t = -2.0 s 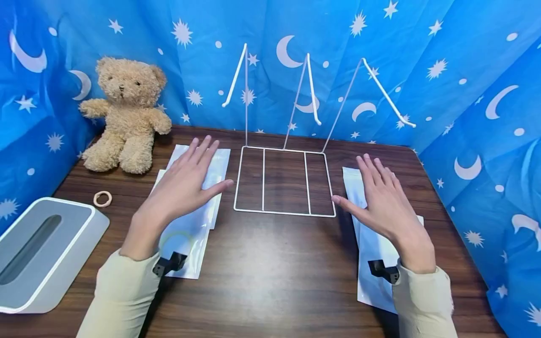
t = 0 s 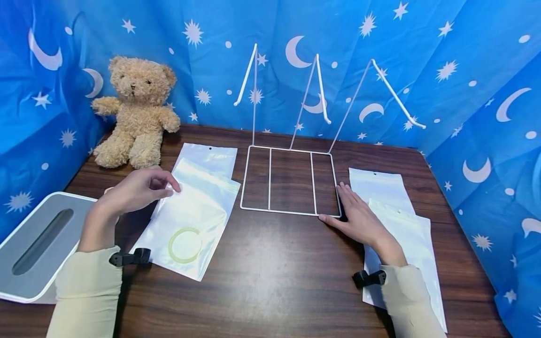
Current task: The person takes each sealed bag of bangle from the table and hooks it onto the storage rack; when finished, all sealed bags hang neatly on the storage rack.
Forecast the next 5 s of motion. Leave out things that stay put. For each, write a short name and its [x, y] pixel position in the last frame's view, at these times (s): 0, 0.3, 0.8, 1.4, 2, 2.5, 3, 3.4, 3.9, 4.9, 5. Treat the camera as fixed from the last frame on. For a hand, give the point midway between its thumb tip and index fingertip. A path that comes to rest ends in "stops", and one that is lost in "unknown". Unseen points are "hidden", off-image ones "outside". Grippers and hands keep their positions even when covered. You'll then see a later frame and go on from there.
sealed bag with yellow-green bangle: [188, 218] [188, 217] [190, 219] [200, 194] [221, 163] [223, 150] [229, 144] [242, 117] [248, 103] [248, 96] [249, 95]
left hand: [179, 191] [183, 191] [188, 184] [197, 163] [191, 144] [193, 132] [203, 123] [219, 98] [229, 84] [214, 88] [208, 91]

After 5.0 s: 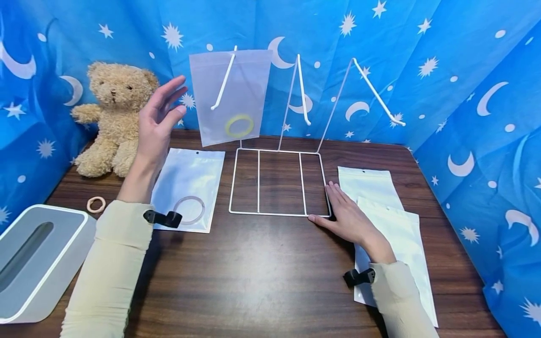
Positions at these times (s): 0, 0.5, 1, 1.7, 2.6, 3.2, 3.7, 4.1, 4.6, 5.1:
sealed bag with pinkish-brown bangle: [189, 190] [189, 190] [189, 190] [188, 189] [182, 189] [204, 198] [272, 179] [300, 167] [293, 166] [286, 155]
left hand: [187, 94] [178, 156] [185, 173] [187, 176] [182, 169] [210, 177] [248, 169] [267, 161] [263, 157] [267, 142]

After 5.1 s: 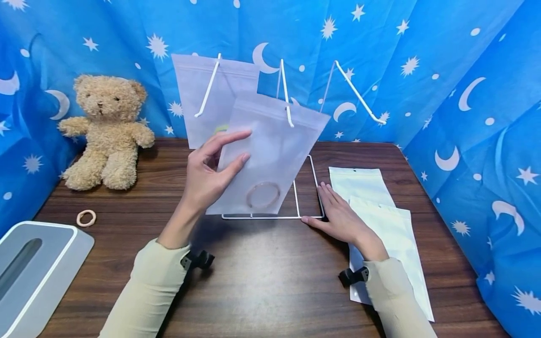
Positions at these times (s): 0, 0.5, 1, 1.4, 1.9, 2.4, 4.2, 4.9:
sealed bag with pinkish-brown bangle: [265, 157] [272, 120] [272, 118] [271, 112] stops
sealed bag with dark brown bangle: [391, 251] [391, 251] [391, 251] [391, 251] [391, 251] [391, 251] hidden [369, 222]
left hand: [252, 146] [263, 111] [261, 111] [258, 119] [236, 164] [234, 187] [237, 196] unknown

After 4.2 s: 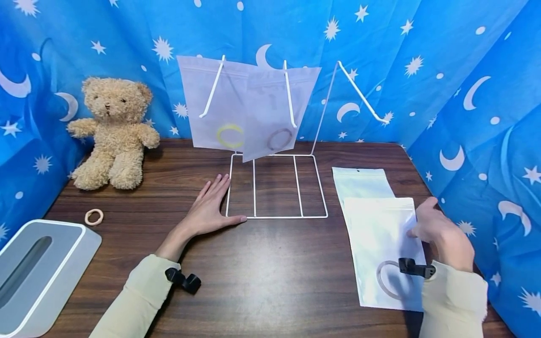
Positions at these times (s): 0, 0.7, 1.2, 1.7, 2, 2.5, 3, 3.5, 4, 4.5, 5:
sealed bag with dark brown bangle: hidden [374, 221] [381, 185] [384, 172] [384, 171] [372, 161] [339, 132] [334, 125] [338, 117] stops

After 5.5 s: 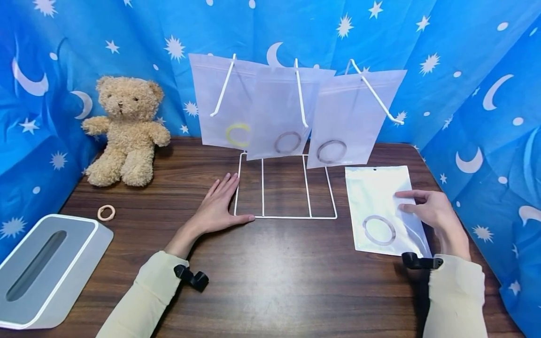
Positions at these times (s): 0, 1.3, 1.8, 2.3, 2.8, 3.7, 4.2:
sealed bag with pale pink bangle: [385, 209] [462, 182] [398, 177] [337, 175] [328, 172] [303, 156] [294, 133]
right hand: [401, 201] [486, 172] [431, 178] [370, 174] [359, 171] [333, 152] [322, 133]

